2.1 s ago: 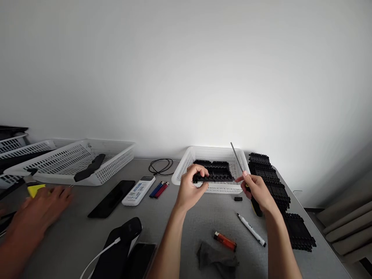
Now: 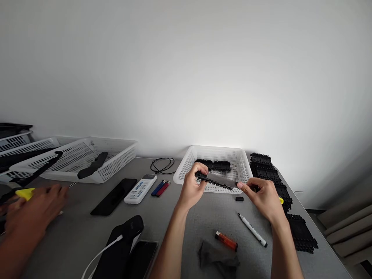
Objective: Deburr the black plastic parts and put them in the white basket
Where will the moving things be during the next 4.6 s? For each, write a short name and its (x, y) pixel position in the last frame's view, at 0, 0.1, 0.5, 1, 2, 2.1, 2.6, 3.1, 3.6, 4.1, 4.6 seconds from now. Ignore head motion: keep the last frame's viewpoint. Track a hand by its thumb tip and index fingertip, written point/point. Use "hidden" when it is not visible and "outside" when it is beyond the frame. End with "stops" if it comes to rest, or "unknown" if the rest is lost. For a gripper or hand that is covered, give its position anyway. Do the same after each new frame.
black plastic plate with toothed edges: (214, 181) (214, 181) (212, 180) (213, 180) (210, 178) (208, 175) (205, 173) (207, 175) (211, 179) (218, 183) (224, 203)
metal file with black and yellow handle: (242, 186) (241, 186) (244, 187) (240, 185) (247, 188) (254, 187) (255, 198) (248, 239) (244, 241) stops
left hand: (205, 179)/(204, 176) (205, 179)/(203, 176) (203, 179)/(201, 173) (202, 180)/(203, 173) (201, 178)/(201, 171) (201, 175)/(199, 169) (201, 169)/(196, 163) (203, 171)/(198, 165) (206, 172)/(201, 167) (212, 176)/(209, 174) (214, 190)/(206, 196)
right hand: (238, 184)/(247, 196) (237, 185)/(246, 196) (238, 185)/(248, 197) (235, 184)/(244, 195) (241, 185)/(251, 198) (247, 182)/(256, 196) (252, 194)/(250, 192) (247, 240)/(241, 234) (244, 241)/(237, 231) (243, 241)/(237, 232) (243, 196)/(232, 190)

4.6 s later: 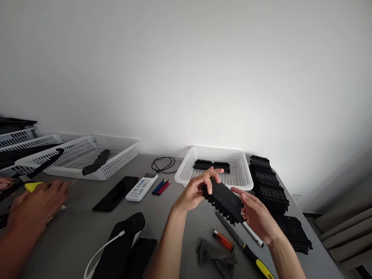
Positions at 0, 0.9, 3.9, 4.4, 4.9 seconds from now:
black plastic plate with toothed edges: (224, 201) (224, 178) (218, 184) (210, 178) (213, 181)
dark grey cloth: (216, 257) (216, 257) (243, 177) (224, 181) (244, 176)
left hand: (215, 189)/(207, 194) (222, 181)/(211, 159) (201, 169)/(207, 168) (198, 162)/(215, 165) (202, 166)/(211, 167)
right hand: (241, 195)/(231, 189) (231, 187)/(232, 176) (242, 176)/(239, 165) (228, 192)/(220, 173) (244, 180)/(240, 168)

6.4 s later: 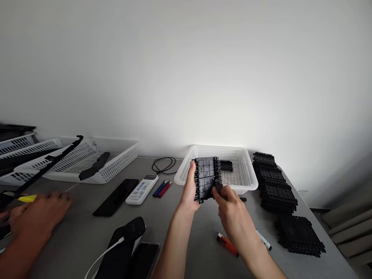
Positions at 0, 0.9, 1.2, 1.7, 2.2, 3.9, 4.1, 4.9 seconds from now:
black plastic plate with toothed edges: (208, 178) (217, 185) (221, 188) (220, 190) (211, 179) (224, 194) (222, 191) (213, 180)
dark grey cloth: (219, 188) (227, 201) (234, 190) (227, 197) (224, 208) (231, 183) (228, 183) (232, 202)
right hand: (228, 205)/(211, 189) (228, 207)/(214, 200) (239, 187)/(231, 173) (233, 191)/(225, 179) (228, 199)/(216, 200) (237, 186)/(231, 172) (231, 191)/(223, 176) (235, 191)/(227, 192)

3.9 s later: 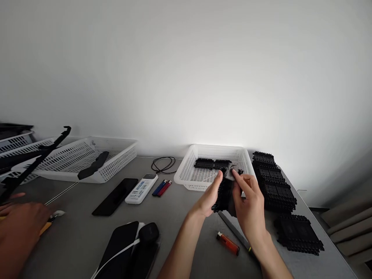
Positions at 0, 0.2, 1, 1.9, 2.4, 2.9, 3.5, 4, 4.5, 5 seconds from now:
black plastic plate with toothed edges: (225, 193) (222, 190) (214, 180) (213, 180) (226, 191) (225, 192) (225, 193) (217, 181) (224, 183) (221, 188)
dark grey cloth: (232, 182) (229, 182) (233, 201) (217, 211) (233, 185) (212, 197) (228, 180) (239, 197) (241, 184) (243, 178)
right hand: (237, 185)/(232, 171) (232, 190)/(224, 175) (236, 190)/(227, 191) (221, 202)/(209, 207) (240, 186)/(234, 169) (222, 206)/(206, 192) (233, 190)/(225, 169) (241, 190)/(228, 180) (243, 178)/(237, 167) (242, 178)/(237, 168)

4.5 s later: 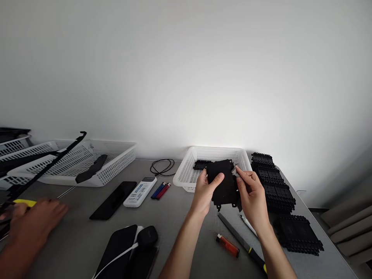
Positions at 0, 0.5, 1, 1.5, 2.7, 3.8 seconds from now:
black plastic plate with toothed edges: (223, 184) (220, 189) (224, 191) (224, 191) (215, 188) (225, 192)
dark grey cloth: (239, 184) (241, 179) (243, 180) (244, 190) (234, 180) (242, 177)
left hand: (225, 173)/(219, 167) (222, 173)/(219, 170) (227, 176)/(224, 172) (229, 180)/(225, 175) (218, 174)/(214, 172) (228, 179)/(226, 173)
right hand: (241, 179)/(235, 168) (240, 179)/(235, 169) (242, 177)/(241, 176) (240, 179)/(241, 183) (234, 185)/(225, 172) (243, 180)/(237, 169)

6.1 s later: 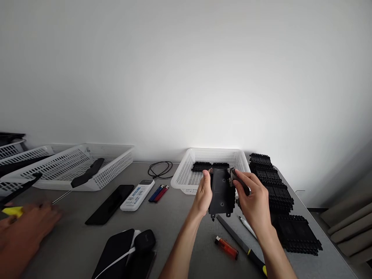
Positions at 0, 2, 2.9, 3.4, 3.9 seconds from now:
black plastic plate with toothed edges: (221, 191) hidden (223, 180) (224, 188) (221, 183)
dark grey cloth: (235, 178) (212, 210) (239, 183) (239, 184) (242, 177)
right hand: (237, 182)/(233, 171) (216, 209)/(204, 209) (242, 177)/(243, 167) (241, 182)/(239, 171) (244, 177)/(239, 167)

